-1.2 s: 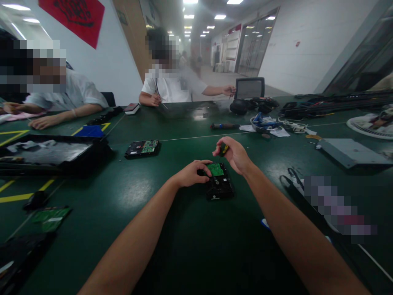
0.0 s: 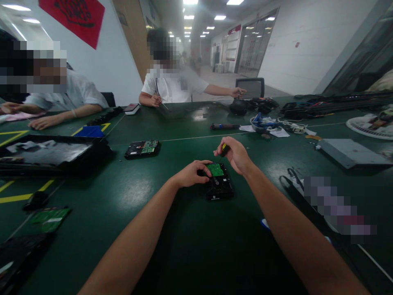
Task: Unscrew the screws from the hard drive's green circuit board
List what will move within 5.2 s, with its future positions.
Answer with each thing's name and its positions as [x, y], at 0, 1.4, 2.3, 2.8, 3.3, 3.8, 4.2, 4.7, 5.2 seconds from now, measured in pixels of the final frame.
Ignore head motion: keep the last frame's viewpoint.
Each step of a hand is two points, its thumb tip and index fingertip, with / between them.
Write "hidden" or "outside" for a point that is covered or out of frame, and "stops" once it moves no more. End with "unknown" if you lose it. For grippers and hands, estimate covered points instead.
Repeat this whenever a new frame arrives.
right hand: [224, 137]/[221, 146] [228, 134]/[219, 144] [224, 135]/[219, 145] [221, 138]/[218, 142] [220, 138]/[221, 140] [228, 135]/[219, 138] [221, 140]/[221, 142] [227, 134]/[217, 142] [220, 138]/[221, 142]

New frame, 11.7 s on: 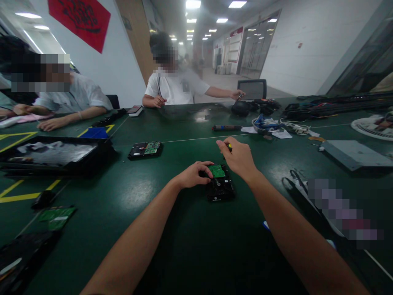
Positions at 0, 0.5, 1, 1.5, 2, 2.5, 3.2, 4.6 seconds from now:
right hand: [218, 141]/[221, 148] [223, 141]/[217, 149] [219, 142]/[214, 149] [220, 142]/[215, 149] [222, 140]/[217, 143] [222, 138]/[216, 142] [223, 139]/[218, 139] [219, 142]/[218, 145]

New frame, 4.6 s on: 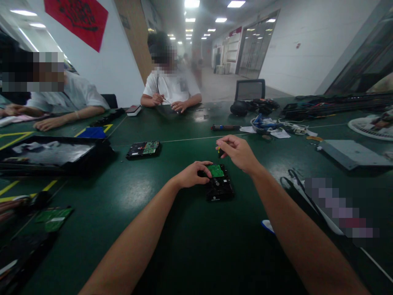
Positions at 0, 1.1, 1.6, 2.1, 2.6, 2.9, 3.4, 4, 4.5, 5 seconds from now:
right hand: [217, 142]/[216, 145] [219, 140]/[220, 144] [220, 141]/[219, 145] [220, 141]/[216, 141] [222, 138]/[217, 141] [219, 141]/[221, 144] [219, 140]/[215, 144] [218, 143]/[218, 139] stops

